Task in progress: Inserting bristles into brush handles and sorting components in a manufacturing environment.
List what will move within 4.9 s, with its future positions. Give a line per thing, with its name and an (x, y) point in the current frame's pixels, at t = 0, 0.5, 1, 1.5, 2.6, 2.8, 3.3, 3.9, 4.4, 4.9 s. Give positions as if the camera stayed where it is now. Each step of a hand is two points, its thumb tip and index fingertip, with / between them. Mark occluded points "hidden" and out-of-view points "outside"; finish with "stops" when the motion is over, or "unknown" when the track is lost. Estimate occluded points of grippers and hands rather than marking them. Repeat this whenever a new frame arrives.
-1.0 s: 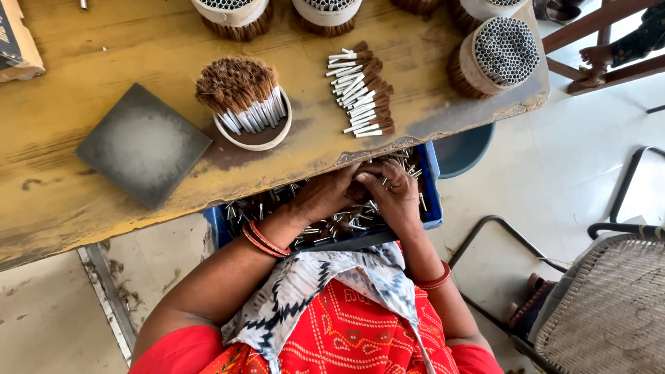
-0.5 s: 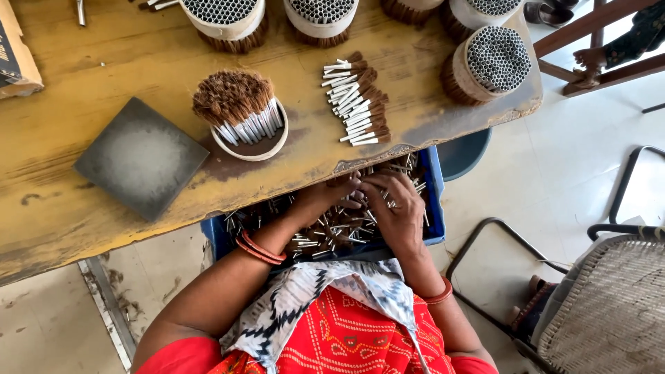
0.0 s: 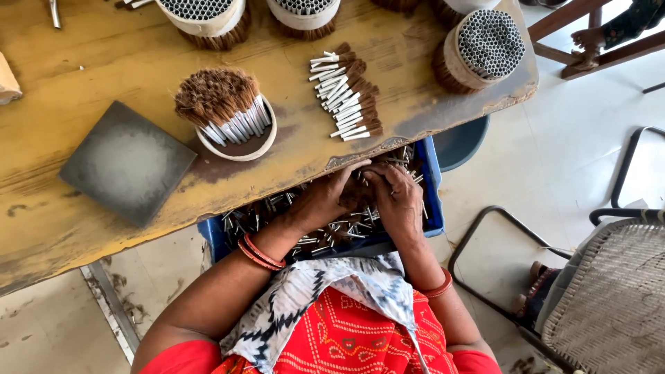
handful of brown bristle tufts with metal ferrules: (356, 190) (341, 195) (345, 191) (344, 180) (308, 142) (224, 128) (198, 124) hidden hidden hidden
batch of aligned brown bristle tufts with metal ferrules: (347, 93) (347, 93) (347, 93) (347, 93) (347, 93) (347, 93) (347, 93) (359, 105) (357, 108) (329, 144)
left hand: (362, 202)/(364, 154) (351, 179)/(357, 169) (359, 210)/(363, 182) (357, 183)/(348, 160) (263, 174)/(137, 95) (261, 162)/(109, 71) (250, 164)/(101, 71) (396, 154)/(333, 28) (371, 143)/(330, 56) (336, 144)/(345, 143)
right hand: (369, 175)/(368, 167) (348, 202)/(354, 182) (339, 215)/(337, 172) (343, 203)/(358, 160) (291, 114)/(304, 117) (205, 124)/(208, 107) (198, 157)/(169, 93) (442, 70)/(402, 26) (430, 70)/(372, 25) (421, 150)/(395, 62)

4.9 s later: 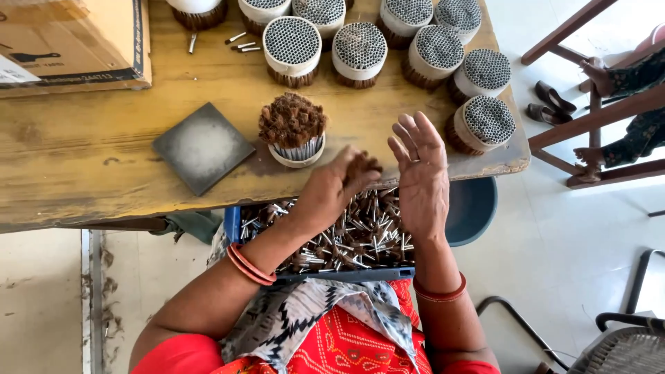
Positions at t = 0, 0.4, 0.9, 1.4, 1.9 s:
batch of aligned brown bristle tufts with metal ferrules: (361, 169) (342, 194) (323, 198) (289, 144) (292, 140)
left hand: (366, 170)/(372, 172) (364, 197)/(371, 185) (341, 210)/(330, 167) (310, 176)/(246, 91) (315, 164)/(251, 85)
right hand: (434, 173)/(420, 116) (329, 221)/(335, 153) (308, 216)/(320, 179) (284, 136)/(299, 131) (303, 145)/(304, 135)

